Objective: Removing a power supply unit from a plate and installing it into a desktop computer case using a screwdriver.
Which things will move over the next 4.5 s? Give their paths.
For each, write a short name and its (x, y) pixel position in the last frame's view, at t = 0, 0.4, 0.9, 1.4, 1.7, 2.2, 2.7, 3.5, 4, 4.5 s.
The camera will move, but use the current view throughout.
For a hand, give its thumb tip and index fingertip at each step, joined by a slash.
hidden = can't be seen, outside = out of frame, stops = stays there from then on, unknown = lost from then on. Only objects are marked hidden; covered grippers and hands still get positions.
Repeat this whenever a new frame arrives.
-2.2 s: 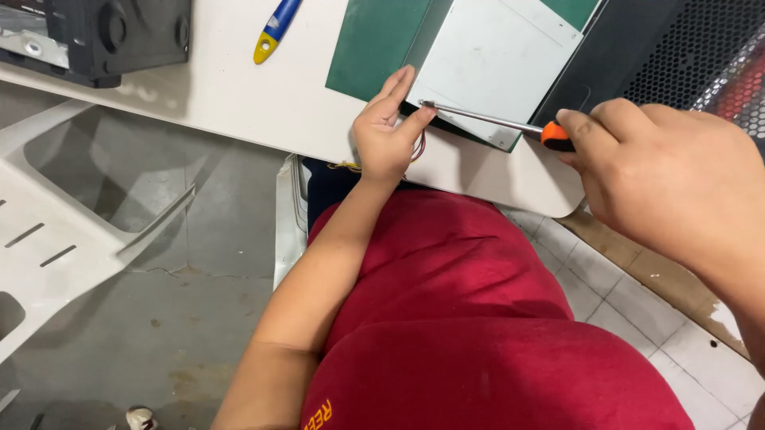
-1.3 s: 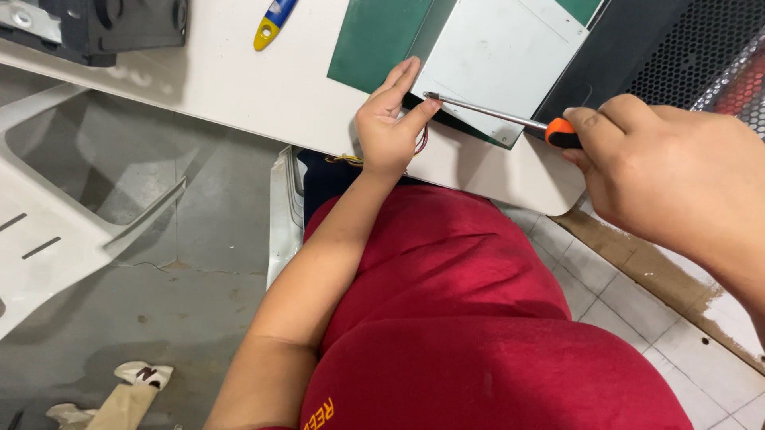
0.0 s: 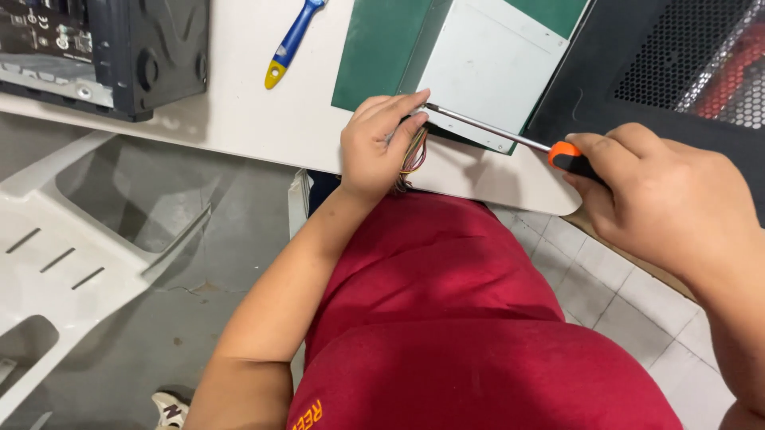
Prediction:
orange and black screwdriver: (555, 152) (551, 164) (504, 187) (493, 180) (491, 178) (492, 178) (517, 190) (519, 229) (482, 253) (493, 240)
left hand: (419, 115)/(425, 96) (432, 90)/(430, 86) (423, 71)/(419, 64) (421, 71)/(425, 66) (419, 72)/(424, 69) (431, 77)/(434, 73) (403, 55)/(399, 34) (473, 95)/(479, 96) (468, 111)/(464, 131) (406, 135)/(448, 5)
right hand: (573, 169)/(586, 142) (560, 188)/(563, 162) (504, 205)/(505, 184) (498, 203)/(496, 179) (497, 201)/(494, 178) (498, 199)/(493, 179) (521, 211)/(519, 188) (522, 256)/(530, 233) (489, 276)/(482, 258) (501, 270)/(498, 241)

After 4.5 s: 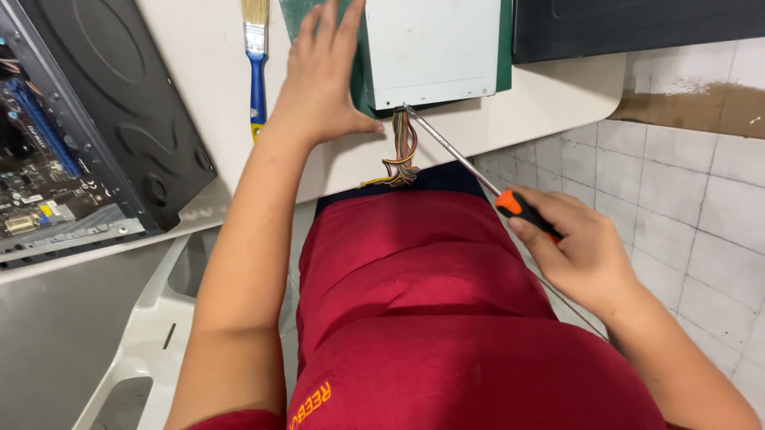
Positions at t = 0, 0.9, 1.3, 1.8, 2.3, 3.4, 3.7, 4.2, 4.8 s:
orange and black screwdriver: (501, 196) (487, 151) (481, 148) (480, 142) (480, 134) (476, 140) (477, 141) (475, 135) (468, 120)
left hand: (384, 134)/(357, 3) (404, 112)/(404, 65) (407, 109)/(405, 65) (397, 110)/(403, 65) (392, 109)/(403, 64) (390, 111)/(402, 66) (390, 113)/(403, 66) (391, 109)/(402, 65) (400, 111)/(403, 67)
right hand: (519, 222)/(508, 195) (516, 175)/(514, 144) (511, 171)/(510, 144) (511, 169)/(524, 144) (509, 160)/(539, 137) (506, 161)/(530, 138) (507, 163)/(531, 140) (529, 148)/(528, 124) (503, 129)/(550, 143)

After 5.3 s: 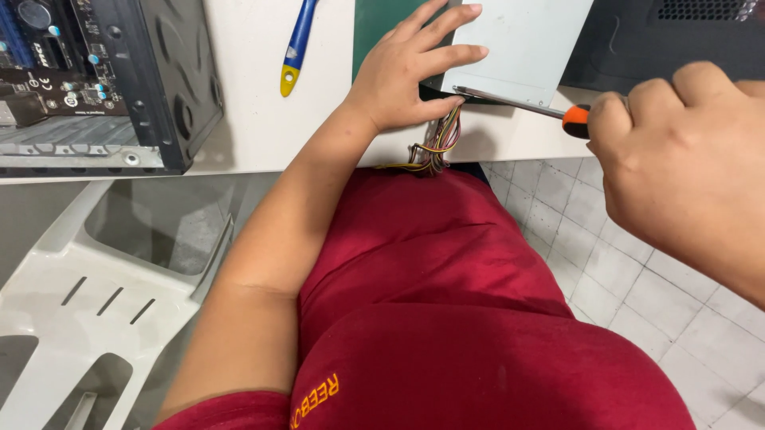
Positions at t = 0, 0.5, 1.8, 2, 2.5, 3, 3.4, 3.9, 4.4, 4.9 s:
orange and black screwdriver: (567, 117) (567, 125) (600, 123) (651, 106) outside outside stops
left hand: (457, 100)/(481, 56) (458, 99)/(482, 56) (463, 97)/(474, 71) (466, 83)/(466, 79) (475, 79)/(476, 79) (441, 76)/(430, 52) (434, 75)/(430, 51) (474, 67)/(434, 62) (450, 73)/(433, 62) (456, 75)/(459, 82)
right hand: (647, 136)/(644, 152) (595, 137)/(651, 152) (619, 139)/(627, 120) (667, 123)/(662, 109) (604, 27)/(622, 0) outside (452, 72)/outside (455, 70)/outside (452, 60)/outside outside

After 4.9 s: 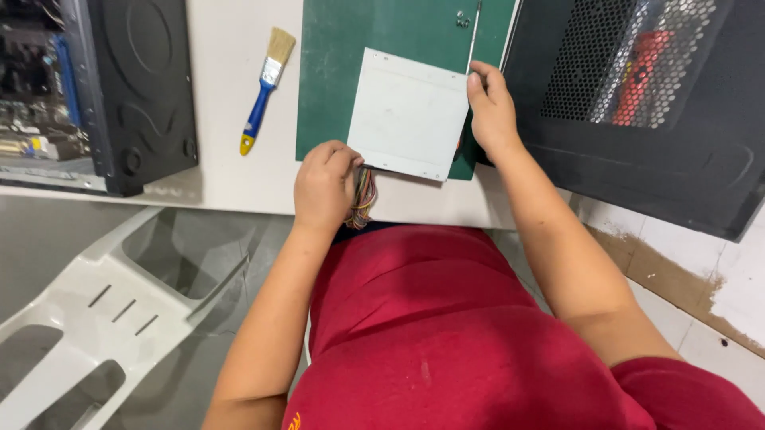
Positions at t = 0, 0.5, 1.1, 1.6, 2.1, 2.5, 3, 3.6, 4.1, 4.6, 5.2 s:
orange and black screwdriver: (470, 66) (470, 66) (492, 103) (355, 258) (269, 299) (272, 281) (220, 309) (281, 314) outside outside hidden
left hand: (350, 157)/(352, 162) (357, 161)/(346, 163) (353, 167)/(356, 162) (373, 165)/(375, 160) (374, 171)/(379, 170) (372, 166)/(378, 167) (372, 174)/(372, 174) (376, 185)/(389, 166) (378, 203)/(368, 190) (370, 187)/(371, 184) (368, 196)/(358, 181)
right hand: (474, 79)/(472, 65) (467, 117)/(470, 100) (495, 121)/(489, 110) (452, 220)/(454, 190) (432, 147)/(471, 112) (430, 142)/(469, 111) (401, 154)/(443, 158) (371, 148)/(423, 167) (355, 205)/(331, 170) (365, 188)/(373, 174) (375, 198)/(368, 191)

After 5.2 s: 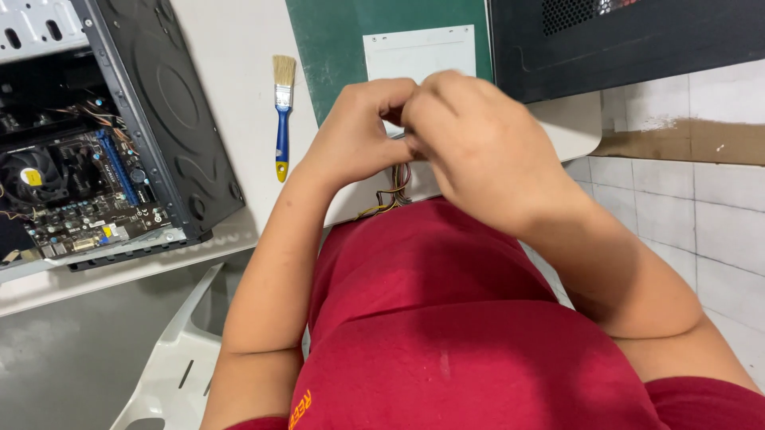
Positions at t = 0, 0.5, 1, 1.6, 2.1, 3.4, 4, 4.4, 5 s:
orange and black screwdriver: (409, 129) (413, 129) (404, 132) (396, 100) (416, 102) (418, 129) (423, 132) (431, 134) (433, 139)
left hand: (417, 146)/(404, 132) (407, 145)/(427, 121) (402, 160)/(416, 127) (437, 126)/(396, 95) (420, 128)/(436, 107) (427, 152)/(412, 145) (421, 151)/(437, 113) (419, 153)/(428, 122) (401, 140)/(399, 144)
right hand: (430, 133)/(423, 126) (403, 147)/(447, 113) (405, 112)/(451, 106) (434, 119)/(452, 105) (414, 118)/(419, 85) (406, 182)/(414, 115) (450, 137)/(415, 103) (414, 143)/(434, 98) (412, 137)/(417, 98)

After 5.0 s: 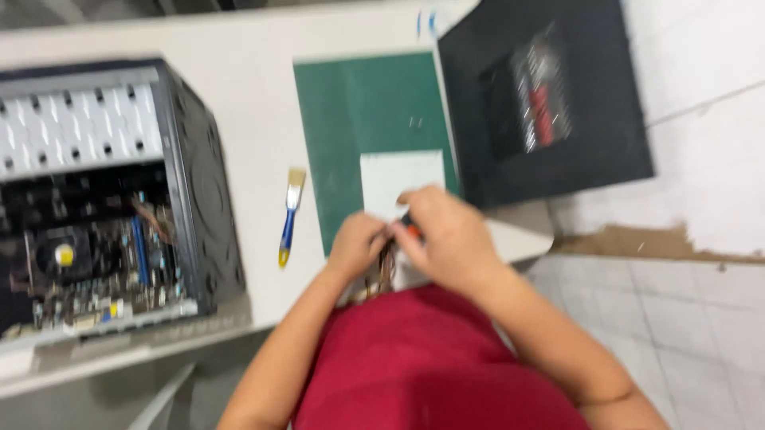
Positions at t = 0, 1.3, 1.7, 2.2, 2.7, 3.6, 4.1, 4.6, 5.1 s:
orange and black screwdriver: (410, 228) (410, 206) (414, 207) (414, 209) (412, 209) (402, 227) (403, 233) (406, 203) (405, 202)
left hand: (386, 234)/(385, 237) (379, 224)/(385, 220) (381, 227)/(391, 230) (377, 229)/(384, 235) (374, 229)/(381, 232) (378, 235)/(378, 234) (383, 238)/(381, 234) (383, 237)/(373, 232) (380, 233)/(382, 229)
right hand: (395, 226)/(398, 200) (405, 198)/(428, 167) (407, 195)/(424, 172) (409, 194)/(432, 171) (408, 196)/(428, 175) (380, 242)/(393, 208) (404, 211)/(421, 185) (401, 212)/(405, 188) (387, 205)/(406, 178)

